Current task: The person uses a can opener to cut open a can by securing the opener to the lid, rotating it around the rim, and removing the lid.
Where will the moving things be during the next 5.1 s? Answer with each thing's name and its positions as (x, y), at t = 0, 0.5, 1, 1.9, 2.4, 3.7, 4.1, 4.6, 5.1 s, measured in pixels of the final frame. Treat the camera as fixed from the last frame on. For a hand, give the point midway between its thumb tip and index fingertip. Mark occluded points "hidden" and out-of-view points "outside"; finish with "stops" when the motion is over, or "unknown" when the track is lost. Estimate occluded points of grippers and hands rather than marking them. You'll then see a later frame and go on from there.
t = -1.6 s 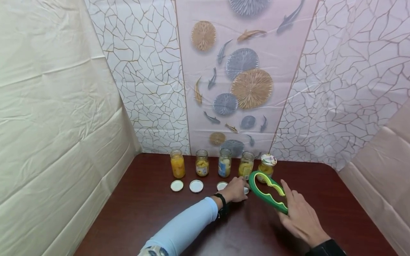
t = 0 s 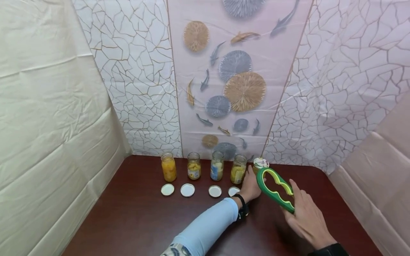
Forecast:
green and yellow jar opener: (276, 189) (276, 189) (272, 188) (251, 187) (250, 192) (248, 202) (249, 201) (248, 205) (265, 198)
wide glass jar of yellow fruit: (258, 171) (260, 174) (255, 189) (250, 200) (249, 206) (246, 214) (247, 214) (244, 217) (233, 214)
wide white jar lid with printed top: (261, 162) (262, 164) (263, 180) (257, 190) (256, 195) (253, 202) (254, 202) (254, 204) (270, 198)
left hand: (261, 170) (265, 173) (261, 188) (258, 197) (257, 203) (249, 207) (251, 207) (249, 210) (238, 212)
right hand: (290, 192) (291, 192) (286, 190) (272, 189) (268, 194) (264, 202) (265, 203) (262, 206) (277, 202)

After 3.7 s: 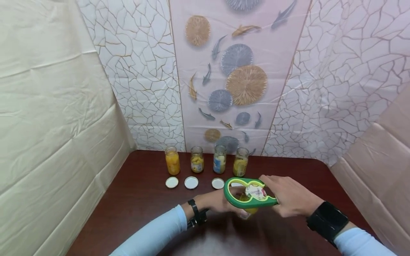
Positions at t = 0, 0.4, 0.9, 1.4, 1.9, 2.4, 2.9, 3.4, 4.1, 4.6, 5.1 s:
green and yellow jar opener: (250, 193) (251, 193) (250, 196) (267, 189) (272, 193) (273, 199) (274, 199) (272, 198) (267, 199) (257, 196) (253, 196)
wide glass jar of yellow fruit: (249, 204) (249, 205) (247, 207) (236, 205) (243, 195) (257, 175) (259, 166) stops
wide white jar lid with printed top: (255, 192) (256, 192) (255, 195) (271, 189) (277, 195) (278, 200) (278, 200) (275, 199) (271, 200) (262, 196) (258, 196)
left hand: (251, 199) (253, 199) (251, 201) (241, 203) (251, 193) (262, 177) (261, 166) (257, 171) (246, 190) (261, 188) (261, 184)
right hand: (265, 194) (266, 194) (264, 197) (279, 193) (284, 198) (286, 204) (286, 204) (284, 203) (279, 202) (268, 199) (262, 195)

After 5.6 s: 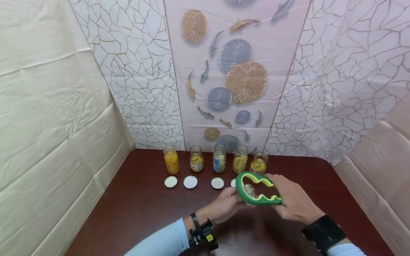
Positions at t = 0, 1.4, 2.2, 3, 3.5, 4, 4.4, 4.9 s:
green and yellow jar opener: (258, 189) (296, 184) (293, 185) (292, 187) (287, 183) (289, 182) (289, 177) (290, 175)
wide white jar lid with printed top: (249, 191) (257, 201) (260, 190) (257, 190) stops
left hand: (254, 188) (261, 201) (265, 190) (255, 205) (247, 209) (232, 209) (216, 205) (207, 202)
right hand: (270, 188) (303, 188) (301, 190) (300, 193) (301, 189) (299, 188) (297, 185) (293, 181)

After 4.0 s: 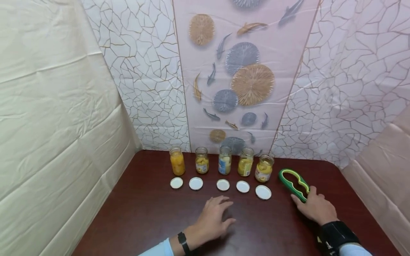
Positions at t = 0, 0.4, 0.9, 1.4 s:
left hand: (237, 210) (222, 207) (213, 203) (210, 207)
right hand: (305, 191) (303, 188) (299, 184) (299, 184)

